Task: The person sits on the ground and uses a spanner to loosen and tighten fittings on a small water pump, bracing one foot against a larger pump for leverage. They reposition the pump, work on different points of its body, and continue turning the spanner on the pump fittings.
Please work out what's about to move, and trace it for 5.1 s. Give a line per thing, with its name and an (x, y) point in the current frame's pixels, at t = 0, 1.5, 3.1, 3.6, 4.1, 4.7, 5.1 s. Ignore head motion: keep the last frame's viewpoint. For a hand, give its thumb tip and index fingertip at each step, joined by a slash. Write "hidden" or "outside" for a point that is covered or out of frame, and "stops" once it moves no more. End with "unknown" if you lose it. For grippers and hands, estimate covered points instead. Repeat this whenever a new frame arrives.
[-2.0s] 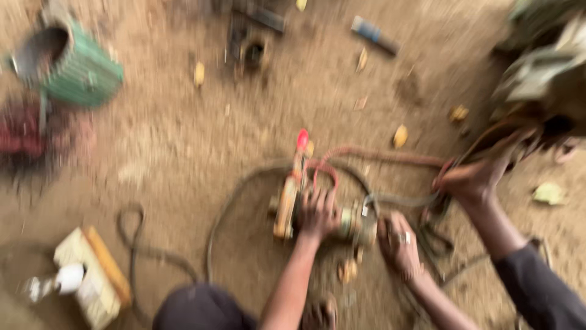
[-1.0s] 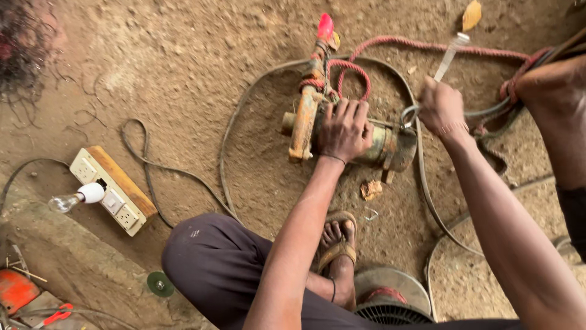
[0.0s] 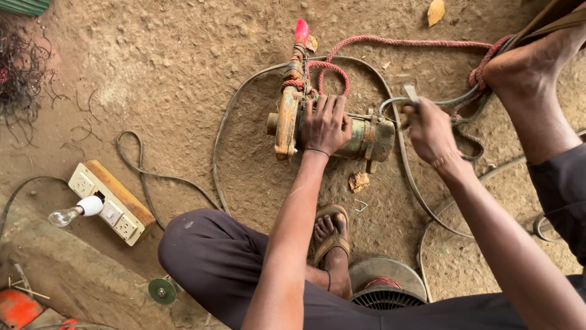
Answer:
silver ring spanner: (406, 104) (388, 112) (411, 134) (421, 73) (438, 87) (406, 73) (379, 151)
right hand: (410, 110)/(410, 116) (373, 124)/(373, 109) (398, 122)/(399, 124) (411, 63)/(407, 86) (423, 83)/(419, 100) (392, 71)/(394, 86) (379, 152)/(381, 137)

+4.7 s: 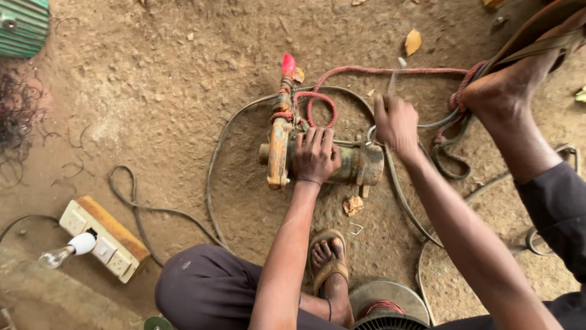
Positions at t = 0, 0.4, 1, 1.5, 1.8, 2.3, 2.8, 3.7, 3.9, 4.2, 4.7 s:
silver ring spanner: (389, 99) (370, 175) (360, 160) (359, 167) (419, 141) (395, 107) (400, 157) (378, 110) (378, 103) (394, 178) (381, 125)
small rusty green water pump: (322, 160) (316, 154) (311, 146) (311, 151) (316, 150) (323, 159) stops
left hand: (330, 143)/(329, 135) (328, 139)/(329, 128) (321, 130)/(322, 128) (324, 135)/(324, 133) (324, 133)/(323, 132) (330, 141)/(329, 138) stops
right hand: (376, 98)/(379, 111) (370, 176)/(371, 161) (358, 158)/(363, 150) (364, 164)/(370, 151) (409, 139)/(399, 148) (381, 110)/(380, 124) (379, 146)/(381, 148) (373, 109)/(379, 124) (371, 104)/(376, 126) (379, 168)/(382, 164) (388, 140)/(388, 136)

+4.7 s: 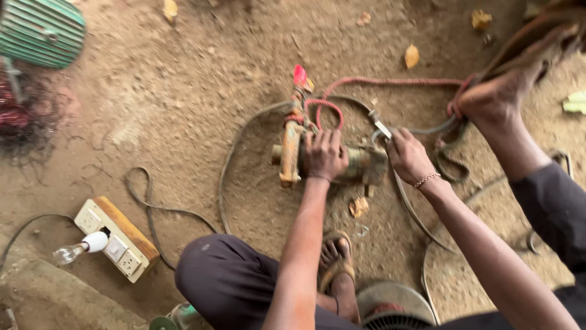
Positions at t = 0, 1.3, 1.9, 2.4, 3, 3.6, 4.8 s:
silver ring spanner: (385, 131) (374, 122) (433, 143) (410, 110) (416, 133) (393, 104) (453, 181)
left hand: (341, 145)/(337, 137) (343, 134)/(338, 126) (345, 137)/(339, 122) (346, 140)/(343, 137) (346, 139)/(345, 136) (347, 139)/(344, 138) (348, 140)/(349, 141)
right hand: (391, 144)/(391, 141) (367, 143)/(368, 135) (430, 136)/(426, 150) (403, 97)/(405, 114) (397, 128)/(391, 139) (385, 101)/(387, 108) (441, 175)/(441, 177)

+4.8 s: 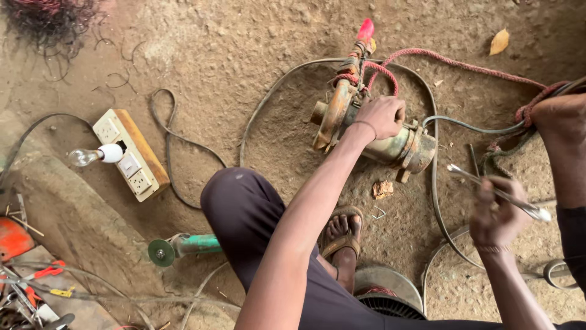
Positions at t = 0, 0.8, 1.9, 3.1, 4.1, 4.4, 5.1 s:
silver ring spanner: (499, 192) (532, 239) (519, 230) (432, 125) (499, 200) (505, 182) (440, 144)
small rusty green water pump: (375, 134) (370, 133) (368, 130) (367, 134) (364, 133) (370, 179) (368, 141)
left hand: (396, 121)/(396, 122) (388, 117)/(393, 114) (376, 110)/(377, 108) (389, 116)/(384, 110) (341, 108)/(320, 92) (345, 152)/(318, 134) (348, 108)/(323, 98)
right hand: (489, 183)/(486, 185) (530, 228)/(523, 227) (518, 220)/(508, 218) (425, 134)/(424, 123) (479, 190)/(482, 199) (508, 164)/(498, 169) (417, 132)/(426, 136)

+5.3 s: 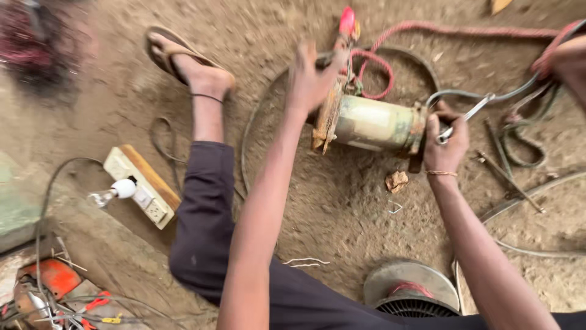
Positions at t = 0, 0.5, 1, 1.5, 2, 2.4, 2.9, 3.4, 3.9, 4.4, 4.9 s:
silver ring spanner: (465, 117) (517, 202) (443, 155) (458, 185) (456, 179) (472, 166) (482, 172) (557, 176) (448, 131) (448, 136) (451, 154)
small rusty green water pump: (374, 124) (372, 176) (369, 201) (375, 211) (371, 197) (381, 164) (377, 169) (371, 183) (373, 188) stops
left hand: (343, 50)/(310, 30) (339, 113)/(327, 126) (293, 248)/(327, 221) (347, 255)/(326, 242) (341, 233)/(338, 223) (341, 190)/(340, 182) (338, 207)/(318, 202) (419, 168)/(413, 153) (399, 160)/(394, 159) (401, 162)/(395, 166) (403, 165)/(395, 166)
right hand: (432, 118)/(439, 115) (519, 169)/(508, 170) (416, 166)/(423, 167) (426, 190)/(443, 192) (427, 176)/(433, 171) (444, 162)/(453, 152) (474, 158)/(474, 152) (569, 173)/(537, 173) (456, 87)/(444, 124) (449, 101)/(441, 115) (483, 99)/(485, 120)

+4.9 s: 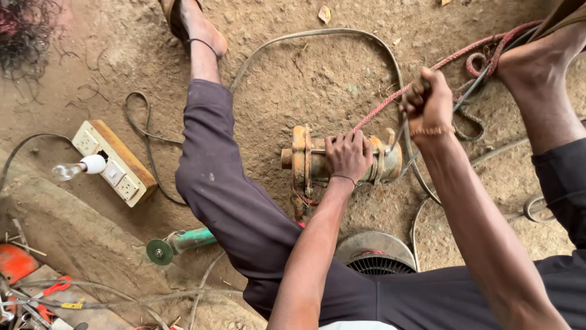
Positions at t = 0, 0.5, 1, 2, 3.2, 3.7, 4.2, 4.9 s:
silver ring spanner: (404, 121) (397, 169) (392, 182) (433, 174) (403, 207) (412, 191) (405, 189) (393, 206)
small rusty green water pump: (342, 160) (344, 148) (343, 144) (346, 148) (346, 149) (347, 148) (348, 149) (348, 155)
left hand: (366, 138)/(360, 139) (370, 118)/(364, 128) (379, 116)/(370, 118) (363, 187)/(377, 125) (378, 141)/(376, 135) (380, 140)/(375, 136) (378, 142)/(376, 136) (376, 149)/(374, 141)
right hand: (429, 71)/(430, 89) (393, 221)/(384, 215) (399, 191)/(385, 168) (408, 161)/(400, 172) (392, 193)/(398, 201) (395, 179)/(394, 183) (397, 185)/(399, 184) (387, 210)/(397, 200)

